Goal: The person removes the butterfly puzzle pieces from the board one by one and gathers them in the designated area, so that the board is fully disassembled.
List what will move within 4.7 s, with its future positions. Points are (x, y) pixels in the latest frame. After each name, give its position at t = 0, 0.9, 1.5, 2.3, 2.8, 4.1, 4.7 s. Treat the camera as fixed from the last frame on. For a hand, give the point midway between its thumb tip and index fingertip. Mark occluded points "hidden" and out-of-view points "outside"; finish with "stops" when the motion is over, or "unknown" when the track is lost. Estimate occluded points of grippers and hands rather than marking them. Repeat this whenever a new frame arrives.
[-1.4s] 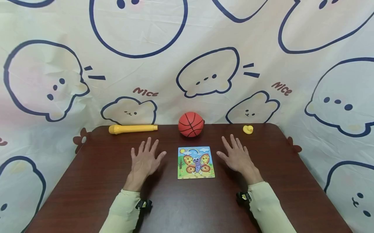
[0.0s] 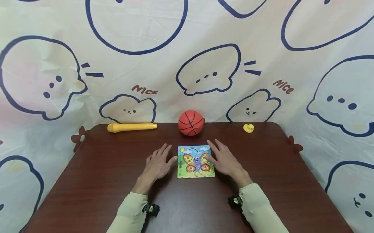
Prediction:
left hand: (170, 151) (177, 163) stops
right hand: (203, 149) (188, 154) (180, 154) (178, 152) (179, 154) (179, 152) (178, 151)

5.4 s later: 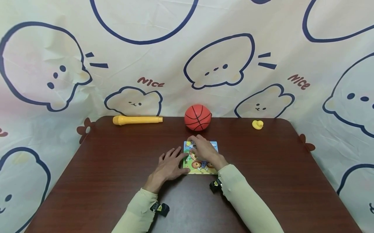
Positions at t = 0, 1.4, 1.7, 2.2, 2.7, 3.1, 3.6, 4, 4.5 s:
right hand: (185, 146) (186, 146) (187, 148) (187, 146) (187, 146) (188, 147) (188, 147) (190, 146) (194, 143)

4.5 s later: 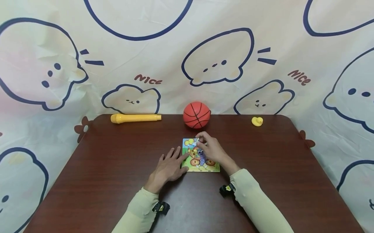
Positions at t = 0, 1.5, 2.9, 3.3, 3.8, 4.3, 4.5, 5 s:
puzzle piece with yellow sun: (193, 142) (198, 182) stops
right hand: (193, 141) (197, 178) (196, 168) (197, 158) (194, 151) (190, 148) stops

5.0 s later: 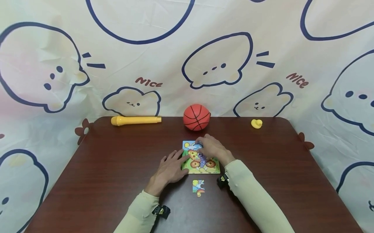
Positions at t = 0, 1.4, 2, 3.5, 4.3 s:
blue puzzle piece with rainbow: (199, 146) (198, 145) (199, 144) (201, 147) (212, 162)
right hand: (192, 148) (191, 148) (193, 145) (196, 146) (209, 162)

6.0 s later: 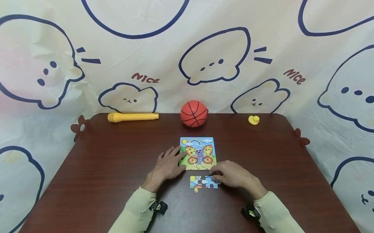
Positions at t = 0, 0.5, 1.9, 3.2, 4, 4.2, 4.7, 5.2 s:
blue puzzle piece with white cloud: (207, 142) (207, 142) (207, 142) (208, 141) (218, 149) (220, 152) (223, 159) (224, 173)
right hand: (207, 177) (208, 166) (200, 148) (203, 142) (214, 148) (216, 150) (220, 157) (221, 171)

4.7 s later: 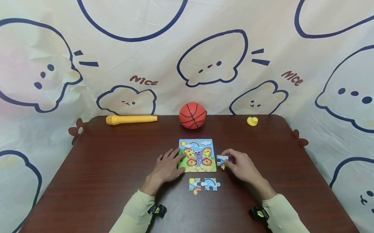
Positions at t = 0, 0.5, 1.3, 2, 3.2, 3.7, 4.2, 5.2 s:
blue puzzle piece with white cloud: (222, 161) (223, 174) (227, 183) stops
green puzzle piece with butterfly wing: (186, 154) (186, 154) (186, 154) (186, 154) (186, 154) (186, 153) (186, 154) (195, 161)
right hand: (219, 159) (220, 172) (224, 177) (201, 161) (186, 154) (186, 153) (187, 153) (195, 160)

